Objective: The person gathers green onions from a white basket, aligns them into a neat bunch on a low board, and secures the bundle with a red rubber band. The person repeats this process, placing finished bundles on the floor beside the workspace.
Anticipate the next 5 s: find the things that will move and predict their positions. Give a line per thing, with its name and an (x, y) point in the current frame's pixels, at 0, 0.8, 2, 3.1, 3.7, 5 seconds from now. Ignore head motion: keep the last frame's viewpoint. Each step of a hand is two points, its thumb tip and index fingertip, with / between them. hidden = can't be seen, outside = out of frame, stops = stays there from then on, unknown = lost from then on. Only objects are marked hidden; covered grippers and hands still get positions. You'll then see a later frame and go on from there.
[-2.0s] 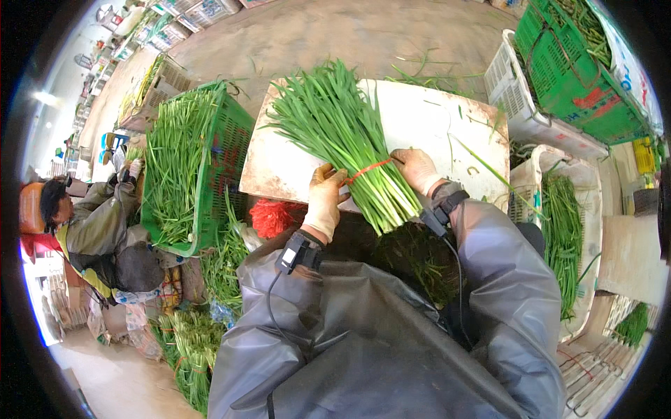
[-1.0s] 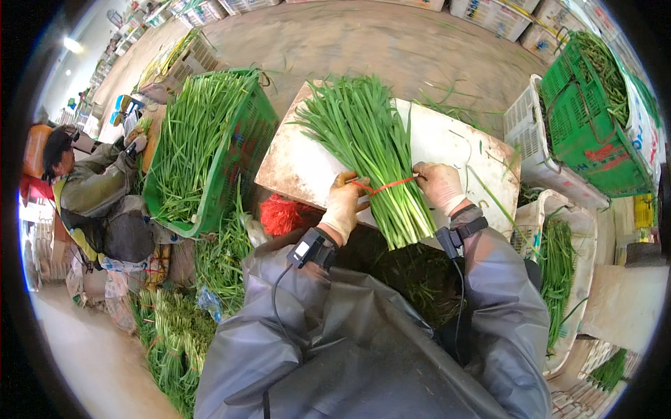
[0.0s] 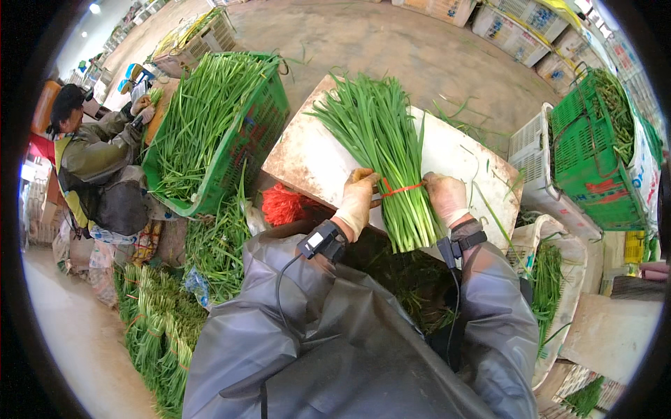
bundle of green onions: (386, 159) (408, 149) (378, 183) (375, 186) (371, 183) (385, 190)
red tie band: (402, 190) (432, 178) (442, 209) (437, 221) hidden (437, 209)
left hand: (377, 173)/(374, 169) (409, 178)/(407, 171) (433, 198)/(442, 175) (436, 210)/(438, 198) (440, 219)/(453, 197) (419, 214)/(437, 182)
right hand: (428, 183)/(430, 184) (453, 162)/(445, 168) (434, 233)/(437, 232) (440, 229)/(448, 247) (469, 196)/(463, 215) (457, 238)/(473, 192)

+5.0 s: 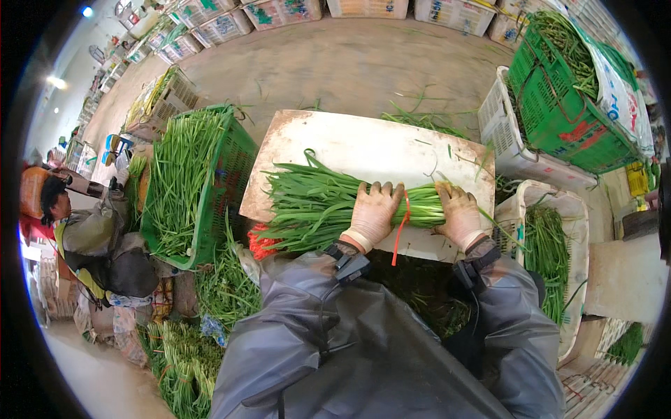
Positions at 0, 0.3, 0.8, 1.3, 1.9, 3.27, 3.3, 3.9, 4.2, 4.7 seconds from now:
bundle of green onions: (351, 205) (360, 206) (386, 190) (425, 219) (430, 224) (370, 146) (366, 145) (368, 141) (371, 145) (371, 147)
red tie band: (406, 209) (413, 216) (417, 217) (401, 283) (407, 287) (271, 134) (269, 136) (266, 140) (270, 136) (268, 127)
left hand: (391, 219)/(398, 184) (394, 215)/(409, 193) (408, 218)/(418, 209) (435, 273)/(451, 267) (436, 278)/(453, 272) (283, 134)/(305, 117) (281, 133)/(305, 119) (281, 133)/(305, 117) (284, 131)/(309, 116) (280, 132)/(307, 112)
right hand: (436, 232)/(439, 182) (442, 221)/(455, 174) (481, 193)/(478, 178) (466, 194)/(463, 175) (470, 179)/(472, 176) (463, 193)/(466, 169) (465, 194)/(465, 175) (526, 166)/(535, 146) (503, 181)/(507, 168) (486, 188)/(484, 184)

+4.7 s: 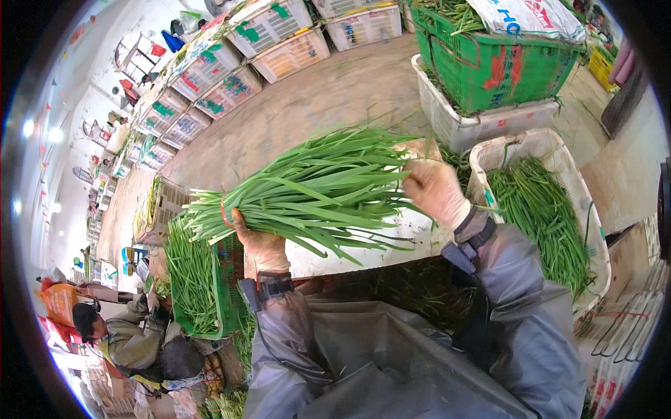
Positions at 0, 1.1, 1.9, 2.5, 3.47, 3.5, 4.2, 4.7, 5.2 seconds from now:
bundle of green onions: (304, 194) (283, 207) (282, 227) (290, 246) (353, 220) (359, 224) (417, 235) (611, 192) (605, 393)
red tie band: (224, 211) (213, 216) (295, 193) hidden (277, 172) (281, 173) (365, 166) (558, 107) hidden
left hand: (231, 212)/(249, 189) (224, 221)/(226, 197) (306, 223)/(305, 186) (283, 213)/(291, 186) (281, 199)/(291, 182) (285, 202)/(291, 183) (347, 202)/(346, 188) (404, 221)/(402, 208) (414, 219)/(411, 211)
right hand: (405, 180)/(405, 178) (407, 182)/(415, 203) (387, 233)/(375, 184) (374, 214)/(379, 165) (407, 171)/(410, 146) (400, 177)/(405, 147) (367, 229)/(374, 190) (530, 168)/(540, 131) unknown

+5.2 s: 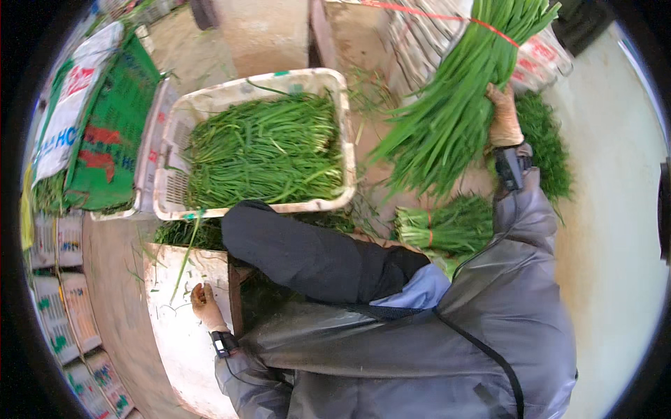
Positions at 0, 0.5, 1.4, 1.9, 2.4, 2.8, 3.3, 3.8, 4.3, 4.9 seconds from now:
bundle of green onions: (463, 94) (491, 225) (475, 239) (477, 246) (480, 237) (483, 238) (480, 236) (465, 222) hidden hidden
red tie band: (493, 30) (477, 202) hidden hidden hidden hidden hidden hidden hidden hidden
left hand: (206, 285)/(201, 284) (199, 289)/(197, 288) (202, 312)/(199, 311) (203, 314)/(201, 313) (204, 315)/(202, 314) (201, 314)/(201, 315) (202, 311)/(202, 312) (213, 321)/(212, 320) (215, 334)/(219, 340) (199, 371)/(197, 373)
right hand: (485, 83)/(481, 70) (496, 221)/(496, 203) (448, 253)/(441, 226) (459, 256)/(444, 237) (455, 259)/(437, 231) (450, 244)/(441, 235) (445, 248)/(440, 242) (411, 215)/(413, 215) (323, 184)/(321, 177) (328, 169)/(326, 167)

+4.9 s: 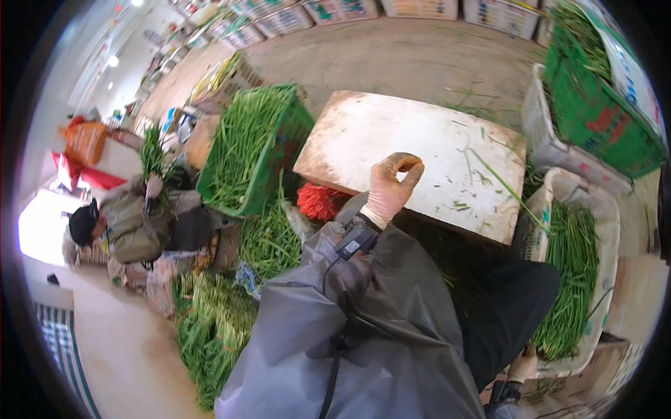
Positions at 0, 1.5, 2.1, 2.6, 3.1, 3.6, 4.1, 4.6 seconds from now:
red tie band: hidden hidden (468, 99) (430, 172) stops
left hand: (418, 169)/(416, 165) (288, 169)/(290, 170) (397, 136)/(401, 137) (380, 166)/(377, 164) (384, 170)/(382, 163) (426, 184)/(420, 169) (430, 180)/(419, 159) (425, 182)/(419, 166)
right hand: (524, 345)/(525, 342) (527, 354)/(527, 351) (524, 345)/(526, 344) (523, 345)/(525, 344) (523, 345)/(525, 344) (522, 344)/(522, 345) (553, 321)/(555, 317) (446, 207)/(442, 200)

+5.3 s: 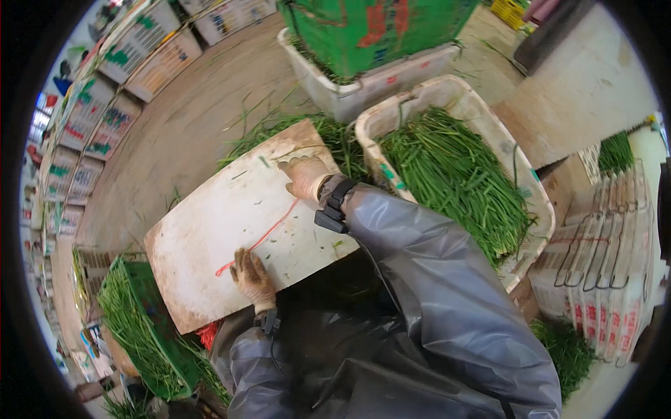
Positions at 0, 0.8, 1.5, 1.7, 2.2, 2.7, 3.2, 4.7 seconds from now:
right hand: (291, 186)/(284, 166) (488, 168)/(489, 162) (456, 129)/(472, 134) (448, 120)/(465, 121) (450, 108)/(449, 111) (357, 87)/(359, 83) (437, 123)/(445, 116) (449, 132)/(461, 122)

